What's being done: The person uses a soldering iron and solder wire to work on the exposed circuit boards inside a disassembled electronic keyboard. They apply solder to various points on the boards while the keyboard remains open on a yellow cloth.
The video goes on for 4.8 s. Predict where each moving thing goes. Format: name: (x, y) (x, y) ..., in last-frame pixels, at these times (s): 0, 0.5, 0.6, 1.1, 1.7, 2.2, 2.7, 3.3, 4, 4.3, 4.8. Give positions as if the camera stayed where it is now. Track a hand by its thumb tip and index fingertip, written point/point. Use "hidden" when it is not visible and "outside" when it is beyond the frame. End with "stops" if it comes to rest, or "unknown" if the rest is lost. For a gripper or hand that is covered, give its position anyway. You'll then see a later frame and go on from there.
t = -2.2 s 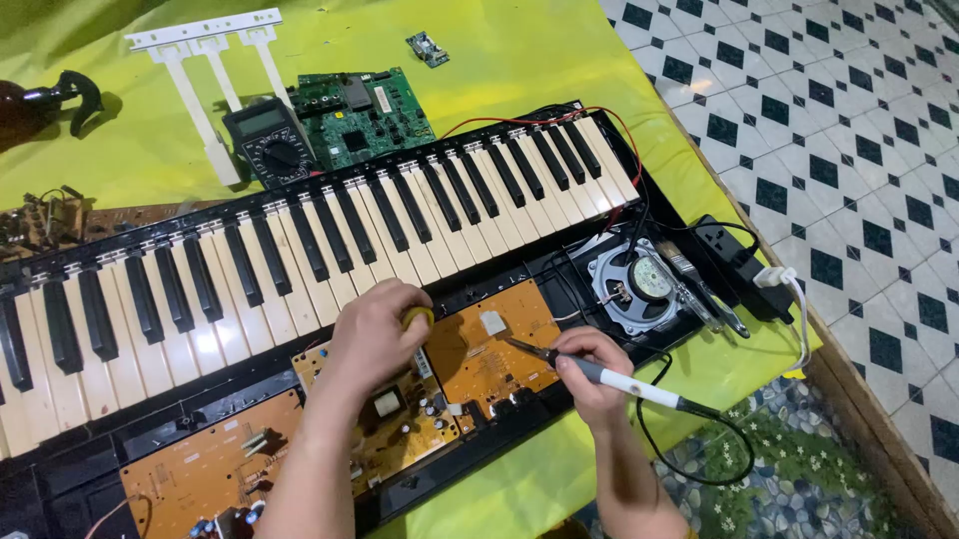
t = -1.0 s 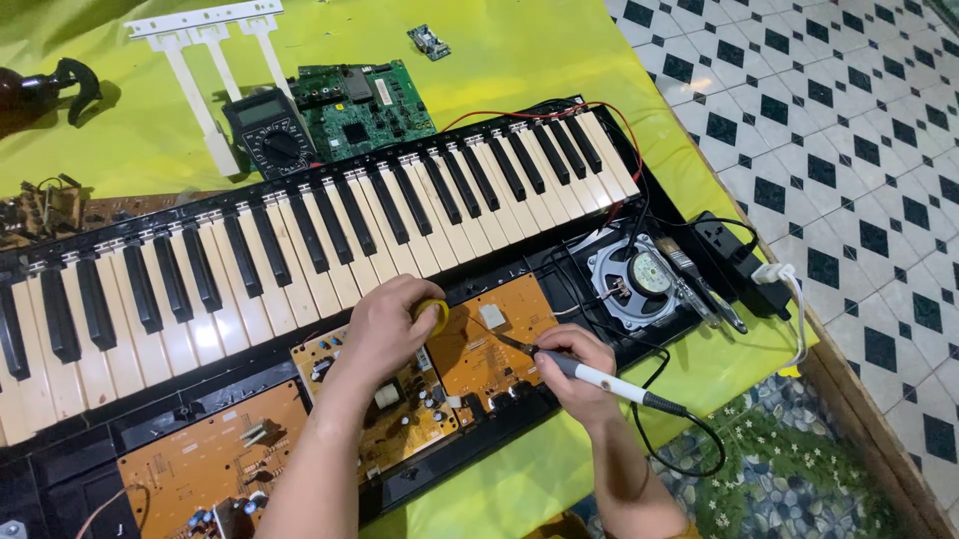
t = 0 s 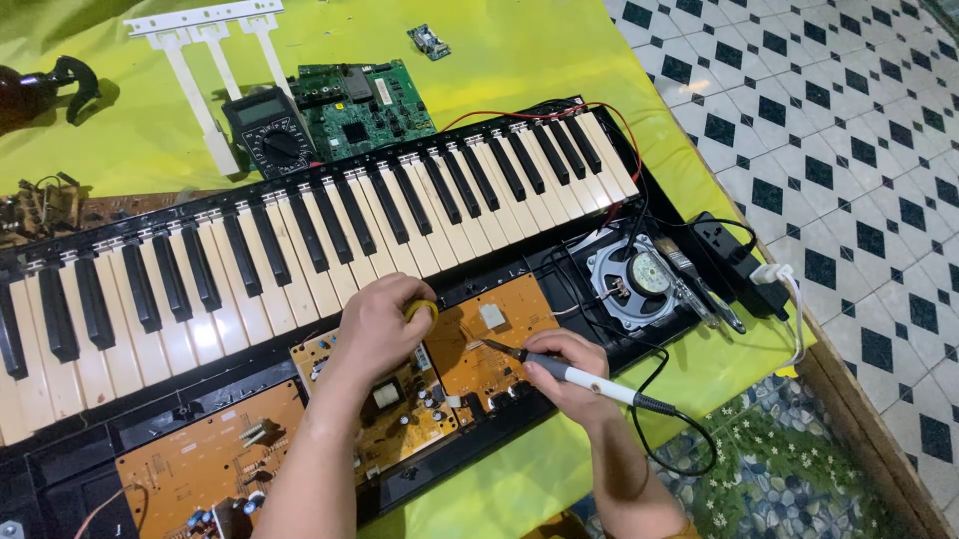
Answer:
white and gray soldering iron: (575, 376) (575, 375) (575, 375) (572, 372) (570, 375) (559, 378) (567, 374) (565, 376) (553, 382) stops
right hand: (526, 359)/(529, 353) (526, 358)/(528, 351) (525, 357)/(528, 349) (522, 356)/(525, 347) (520, 359)/(524, 353) (510, 364)/(512, 356) (518, 357)/(523, 351) (517, 360)/(520, 353) (502, 377)/(505, 360) stops

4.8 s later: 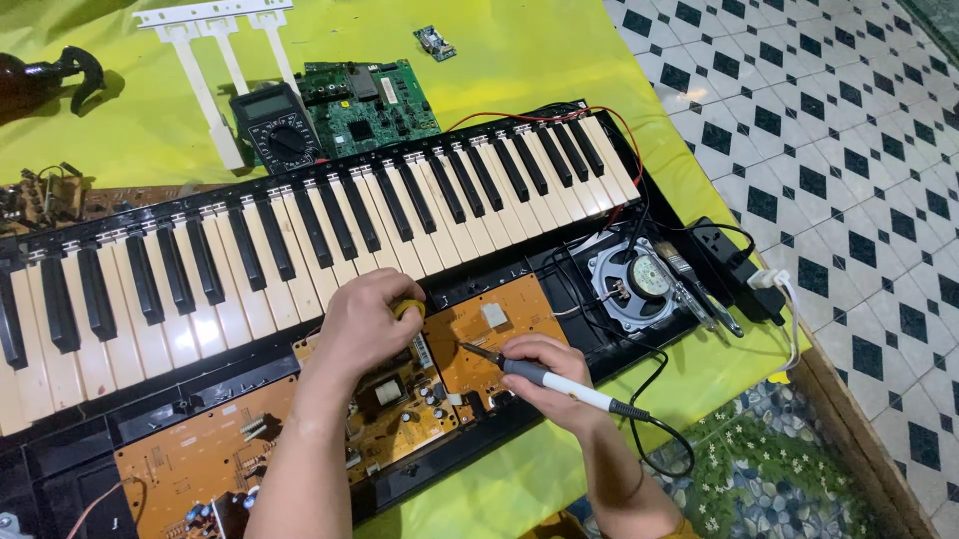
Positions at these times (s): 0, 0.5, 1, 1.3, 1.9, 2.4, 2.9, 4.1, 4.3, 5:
white and gray soldering iron: (553, 382) (564, 376) (564, 377) (575, 380) (566, 380) (583, 374) stops
yellow spool of solder wire: (409, 310) (420, 310) (420, 311) (423, 317) (421, 317) (429, 318) (433, 320) (437, 324) stops
left hand: (410, 311)/(421, 306) (422, 313)/(433, 307) (421, 312)/(433, 305) (421, 321)/(431, 316) (420, 319)/(429, 313) (430, 320)/(440, 312) (436, 318)/(444, 311) (439, 324)/(447, 319) (437, 328)/(445, 325) (440, 323)/(453, 318)
right hand: (500, 375)/(506, 357) (516, 360)/(518, 350) (518, 360)/(520, 351) (526, 363)/(528, 361) (516, 366)/(518, 362) (533, 355)/(536, 355) (531, 353)/(532, 353) (532, 354)/(533, 357) stops

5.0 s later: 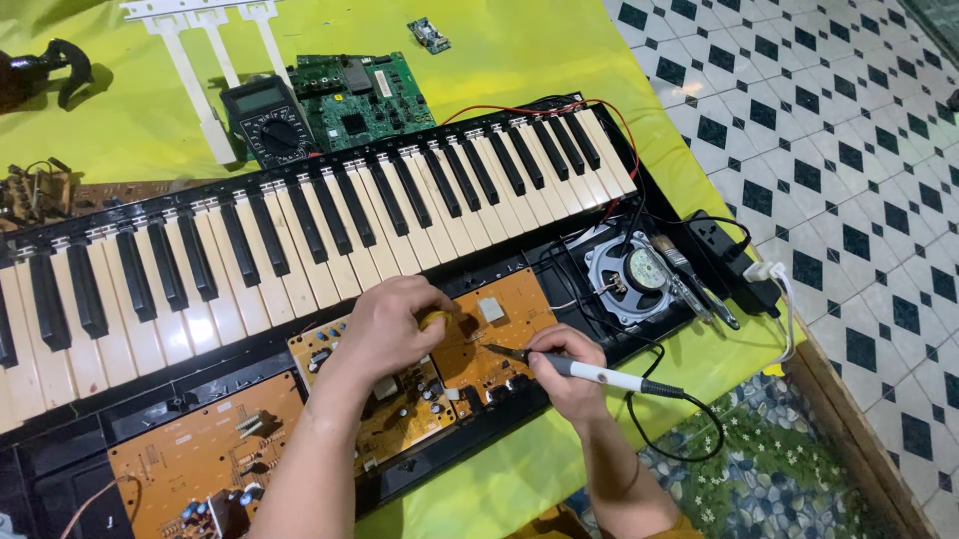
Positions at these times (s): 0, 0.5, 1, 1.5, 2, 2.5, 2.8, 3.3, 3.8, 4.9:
left hand: (436, 318)/(449, 313) (447, 318)/(457, 313) (447, 319)/(455, 314) (451, 321)/(459, 315) (450, 321)/(457, 315) (450, 321)/(457, 316) stops

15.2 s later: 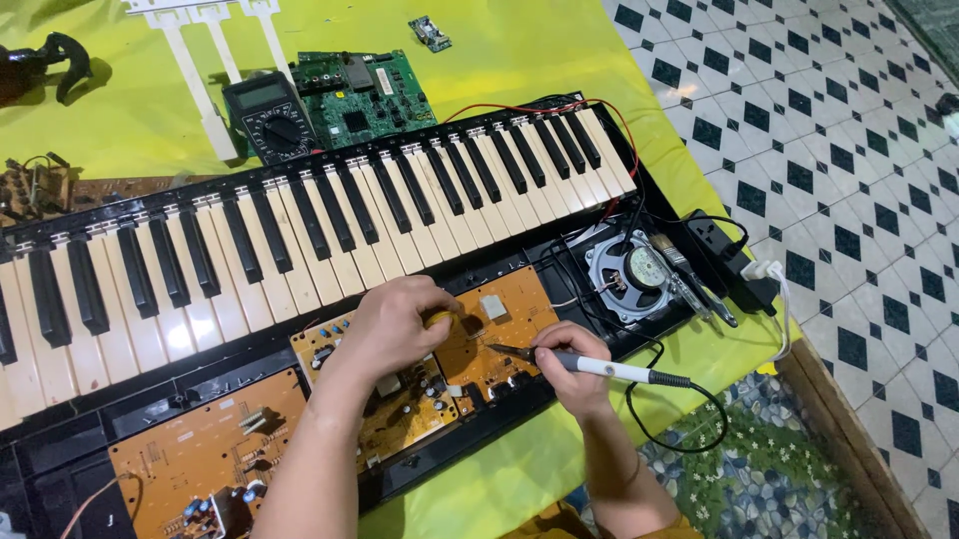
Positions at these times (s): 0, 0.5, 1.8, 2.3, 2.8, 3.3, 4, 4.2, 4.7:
right hand: (538, 343)/(541, 350) (531, 346)/(535, 350) (530, 352)/(535, 355) (524, 356)/(528, 359) (523, 359)/(530, 362) (536, 349)/(540, 355) stops

